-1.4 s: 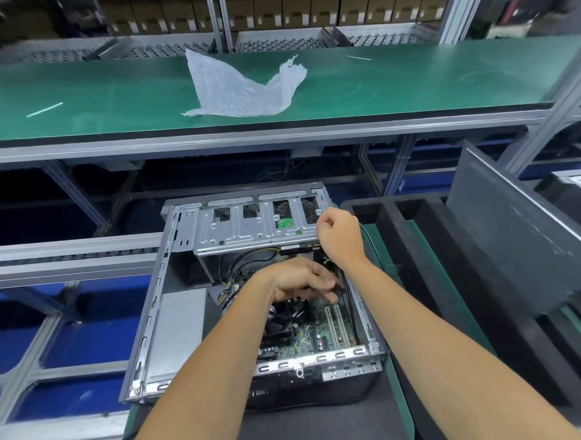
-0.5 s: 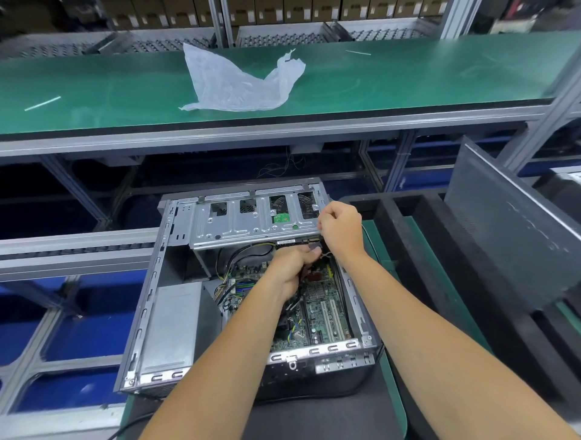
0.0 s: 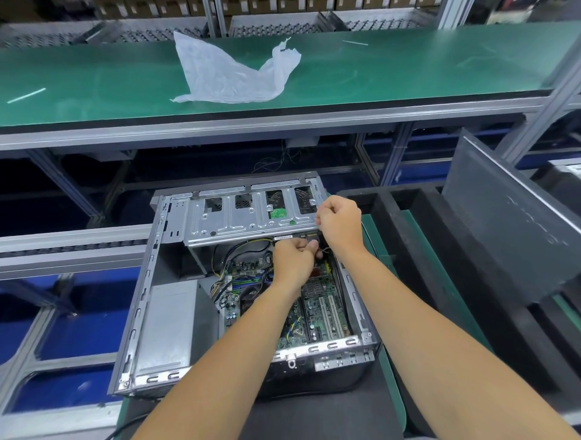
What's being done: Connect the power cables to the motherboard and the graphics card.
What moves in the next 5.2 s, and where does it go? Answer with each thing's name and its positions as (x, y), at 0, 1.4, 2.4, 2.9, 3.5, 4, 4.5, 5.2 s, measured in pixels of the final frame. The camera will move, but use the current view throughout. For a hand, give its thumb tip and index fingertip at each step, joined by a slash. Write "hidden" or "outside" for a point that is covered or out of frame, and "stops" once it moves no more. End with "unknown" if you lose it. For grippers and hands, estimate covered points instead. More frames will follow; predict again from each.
left hand: (313, 240)/(320, 251) (311, 240)/(306, 259) (310, 242)/(310, 245) (308, 240)/(306, 248) (305, 239)/(304, 245) (308, 241)/(308, 246) (307, 244)/(307, 249) (311, 245)/(304, 240)

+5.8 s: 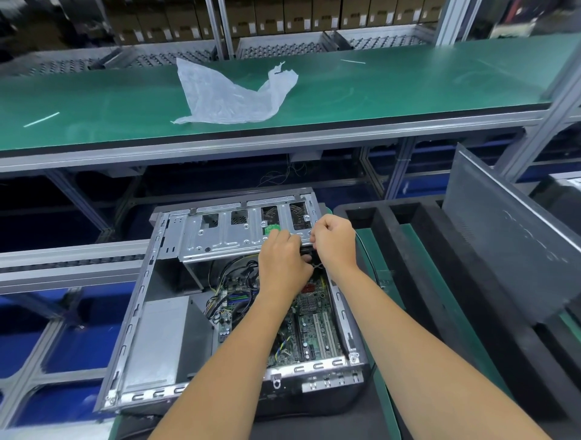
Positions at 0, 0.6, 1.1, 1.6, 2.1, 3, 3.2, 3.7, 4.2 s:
black power cable bundle: (242, 268) (262, 269) (256, 262) (242, 241) (257, 241) (254, 257) (256, 252) (264, 252) (255, 264)
left hand: (301, 255)/(295, 255) (249, 249)/(237, 272) (261, 262)/(256, 278) (245, 247)/(257, 243) (254, 284)/(274, 280) (253, 277)/(254, 275) (249, 272)/(244, 274) (258, 270)/(255, 268) (272, 264)/(271, 268)
right hand: (323, 230)/(317, 238) (321, 231)/(318, 241) (319, 232)/(315, 241) (262, 309)/(261, 304) (269, 235)/(275, 257) (272, 273)/(271, 265) (297, 237)/(288, 238) (307, 232)/(304, 238) (307, 231)/(304, 236)

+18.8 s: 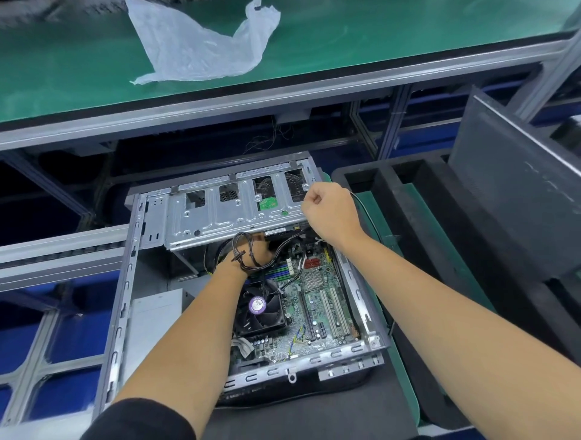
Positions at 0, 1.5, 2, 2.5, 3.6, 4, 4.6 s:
right hand: (312, 203)/(308, 210) (312, 203)/(309, 210) (312, 202)/(313, 210) (320, 208)/(312, 217) (420, 255)/(413, 253) (405, 287)/(393, 274) (410, 255)/(404, 251)

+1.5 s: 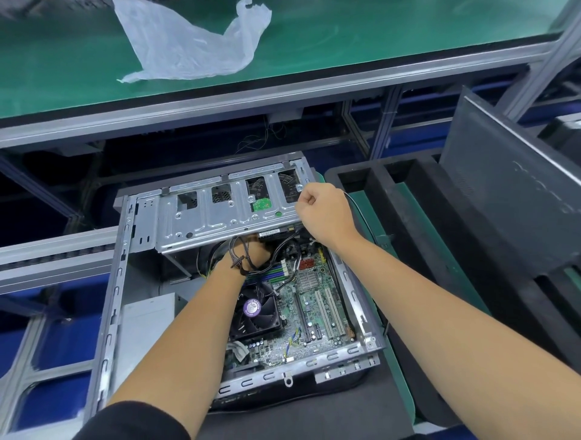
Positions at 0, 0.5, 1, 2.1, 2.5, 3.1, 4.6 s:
right hand: (305, 203)/(303, 211) (305, 203)/(307, 211) (313, 209)/(306, 218) (413, 254)/(406, 253) (399, 286)/(386, 273) (404, 254)/(397, 250) (226, 134)/(217, 154)

